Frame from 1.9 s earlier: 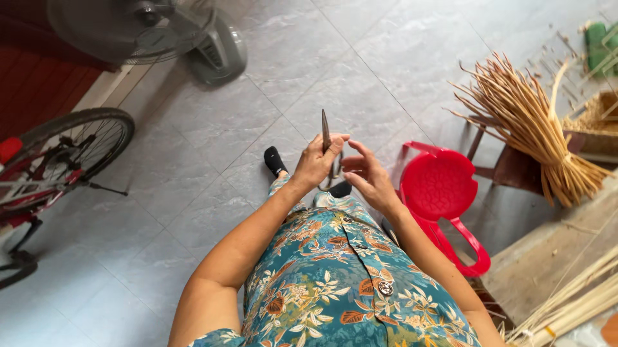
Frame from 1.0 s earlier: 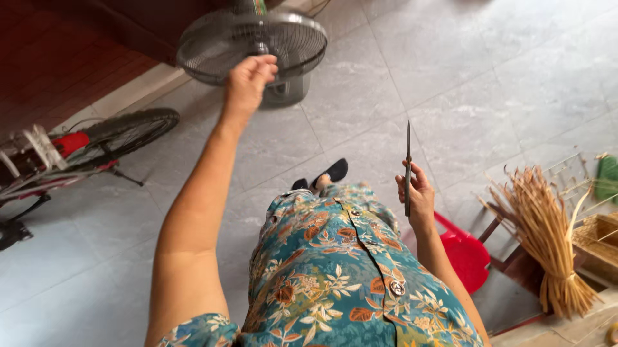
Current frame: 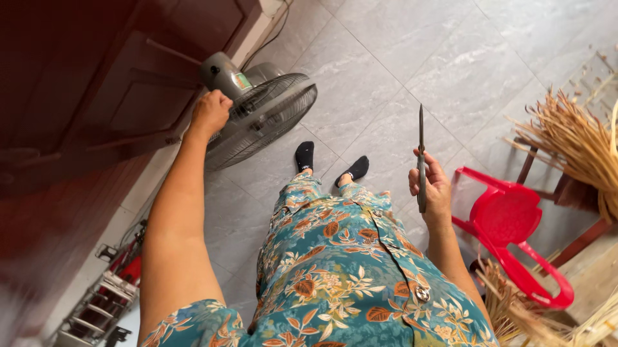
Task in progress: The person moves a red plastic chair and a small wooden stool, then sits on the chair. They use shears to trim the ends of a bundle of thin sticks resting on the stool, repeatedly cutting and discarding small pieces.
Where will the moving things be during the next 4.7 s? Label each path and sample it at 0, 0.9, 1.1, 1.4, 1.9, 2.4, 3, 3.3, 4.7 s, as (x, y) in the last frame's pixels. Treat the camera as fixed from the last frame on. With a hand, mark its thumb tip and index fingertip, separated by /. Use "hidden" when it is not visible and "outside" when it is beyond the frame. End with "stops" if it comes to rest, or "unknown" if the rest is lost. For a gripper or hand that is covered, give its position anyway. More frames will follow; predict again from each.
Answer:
metal shears: (421, 159) (429, 176) (430, 174) (431, 175) (467, 186) (526, 227) (559, 277) (547, 295) (497, 271)
grey standing fan: (253, 116) (264, 106) (266, 104) (262, 110) (276, 109) (276, 109) hidden hidden hidden
red plastic chair: (506, 218) (506, 218) (506, 218) (506, 218) (506, 218) (506, 218) (506, 218) (506, 224) (476, 212)
left hand: (238, 91)/(231, 94) (241, 88)/(243, 96) (242, 88)/(244, 96) (238, 105)/(238, 110) (239, 72)/(236, 71) (446, 126)/(446, 120) (566, 127)/(561, 123) (597, 114)/(590, 111) outside
right hand: (415, 171)/(417, 151) (419, 184)/(427, 168) (421, 182)/(428, 167) (421, 181)/(429, 166) (459, 191)/(465, 178) (521, 224)/(524, 216) (562, 264)/(561, 275) (547, 283)/(548, 302) (497, 267)/(497, 277)

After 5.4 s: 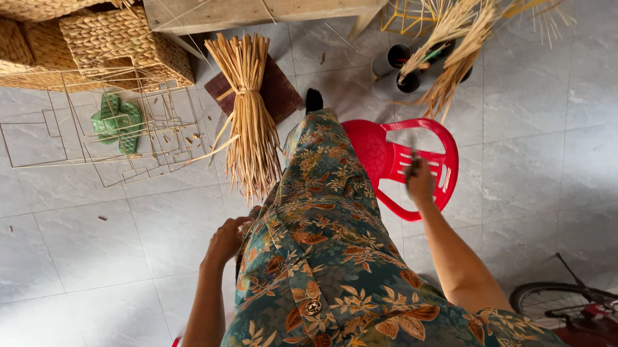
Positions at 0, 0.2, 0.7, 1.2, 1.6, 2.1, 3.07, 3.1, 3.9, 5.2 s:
metal shears: (413, 166) (352, 136) (424, 73) (372, 48) (305, 58) (302, 52) (309, 51) (309, 49) (288, 69) (289, 71)
left hand: (244, 227)/(254, 216) (257, 212)/(260, 207) (277, 184)/(286, 180) (294, 203)/(291, 201) (273, 183)/(268, 182) (274, 192)/(272, 190) (265, 184)/(253, 186) (266, 181)/(252, 183) (244, 95)/(242, 87) (248, 94)/(244, 83)
right hand: (403, 160)/(412, 152) (342, 145)/(346, 129) (412, 93)/(408, 83) (373, 63)/(373, 52) (311, 62)/(305, 50) (303, 59)/(301, 46) (300, 61)/(296, 50) (300, 61)/(296, 50) (290, 79)/(279, 75) (289, 81)/(279, 78)

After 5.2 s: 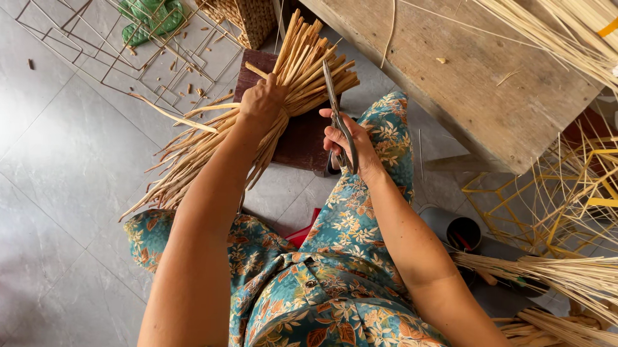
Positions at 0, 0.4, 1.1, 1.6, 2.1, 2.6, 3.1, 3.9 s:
metal shears: (338, 118) (343, 114) (340, 114) (342, 121) (322, 126) (336, 120) (335, 117) (285, 134)
small dark wooden stool: (295, 125) (295, 125) (295, 125) (295, 125) (295, 125) (295, 125) (267, 106) (220, 142)
bundle of dried stalks: (266, 114) (267, 119) (253, 120) (257, 123) (269, 126) (300, 136) (301, 135) (253, 156)
left hand: (276, 98)/(284, 85) (281, 117)/(282, 97) (265, 84)/(262, 87) (273, 122)/(235, 80) (285, 128)/(252, 118) (282, 121)/(266, 123) (251, 135)/(255, 143) (250, 214)/(224, 181)
right hand: (326, 127)/(321, 114) (333, 126)/(327, 111) (328, 124)/(323, 110) (327, 122)/(331, 124) (301, 123)/(309, 123) (316, 109)/(319, 110) (314, 108)/(323, 106) (260, 132)/(266, 123)

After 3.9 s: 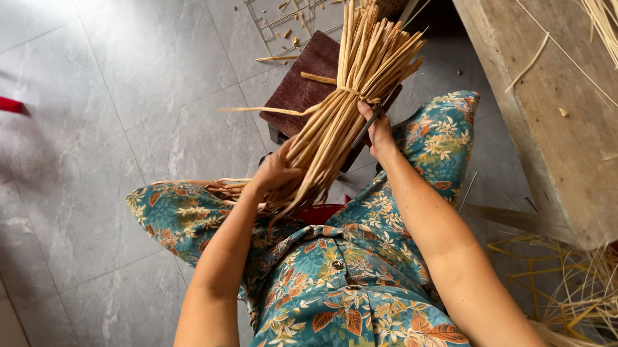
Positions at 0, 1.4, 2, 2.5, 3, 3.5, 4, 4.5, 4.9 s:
metal shears: (377, 114) (305, 28) (355, 97) (357, 139) (359, 140) (373, 138) (404, 128) (419, 131) (412, 162)
small dark wooden stool: (314, 92) (321, 121) (323, 93) stops
bundle of dried stalks: (333, 120) (364, 62) (368, 96) (368, 105) stops
single dried stalk: hidden hidden hidden hidden hidden hidden hidden (340, 92) (317, 98)
left hand: (304, 171)/(294, 131) (405, 133)/(388, 106) (304, 125)/(312, 111) (312, 124)/(312, 133) (321, 155)/(315, 151) (331, 106)/(331, 108) (329, 101)/(328, 92) (299, 105)/(299, 101) (208, 174)/(213, 170)
right hand: (360, 99)/(361, 95) (299, 63)/(306, 24) (344, 114)/(358, 91) (341, 147)/(350, 131) (346, 149)/(354, 133) (360, 145)/(364, 131) (390, 129)/(395, 121) (403, 134)/(406, 124) (407, 160)/(398, 153)

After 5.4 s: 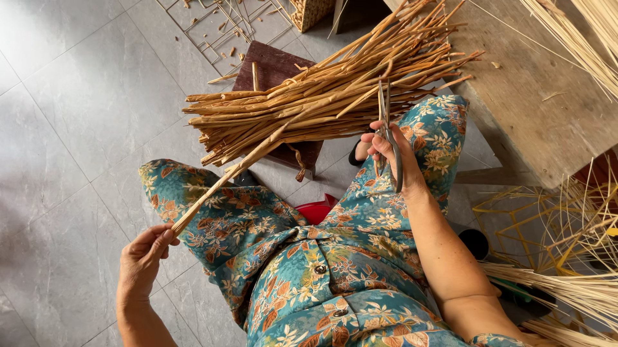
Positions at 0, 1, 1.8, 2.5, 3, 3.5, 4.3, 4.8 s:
metal shears: (386, 133) (403, 137) (310, 201) (343, 152) (317, 172) (310, 183) (313, 184) (316, 184)
single dried stalk: (270, 143) (175, 202) (281, 170) (307, 162) (303, 177) (306, 173) (306, 178) (311, 183)
left hand: (168, 232)/(173, 226) (166, 202)/(157, 201) (252, 162)/(264, 144) (293, 179)/(285, 170) (282, 180)/(282, 170) (285, 178)/(283, 176) (288, 179)/(287, 179) (294, 185)/(290, 183)
right hand: (376, 135)/(372, 127) (376, 154)/(376, 134) (303, 217)/(298, 193) (307, 186)/(312, 152) (294, 207)/(297, 147) (295, 218)/(299, 164) (300, 217)/(300, 176) (303, 219)/(305, 179)

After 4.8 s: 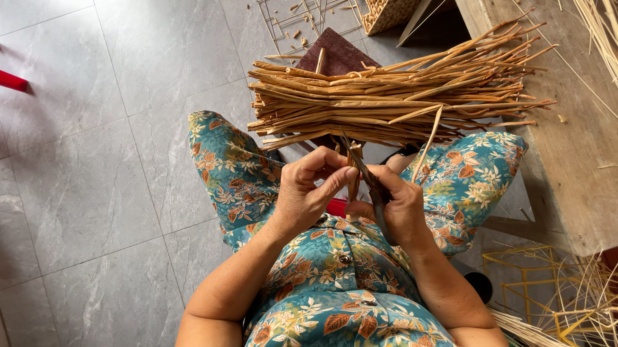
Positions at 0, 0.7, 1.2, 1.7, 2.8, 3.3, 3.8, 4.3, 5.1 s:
metal shears: (368, 179) (412, 179) (518, 164) (615, 151) (382, 129) (383, 140) (408, 146) (342, 193) (361, 182)
single dried stalk: (353, 178) (402, 195) hidden hidden hidden (585, 192) stops
single dried stalk: hidden hidden hidden hidden (344, 99) (353, 131) (342, 180) (271, 207) (326, 200)
left hand: (353, 172)/(348, 170) (291, 153)/(294, 146) (305, 158)/(308, 152) (309, 148)/(310, 142) (279, 112)/(282, 108) (272, 177)/(277, 158) (266, 231)/(277, 218) (208, 205)/(217, 192) (319, 181)/(327, 162)
right hand: (345, 209)/(358, 171) (392, 184)/(399, 157) unknown

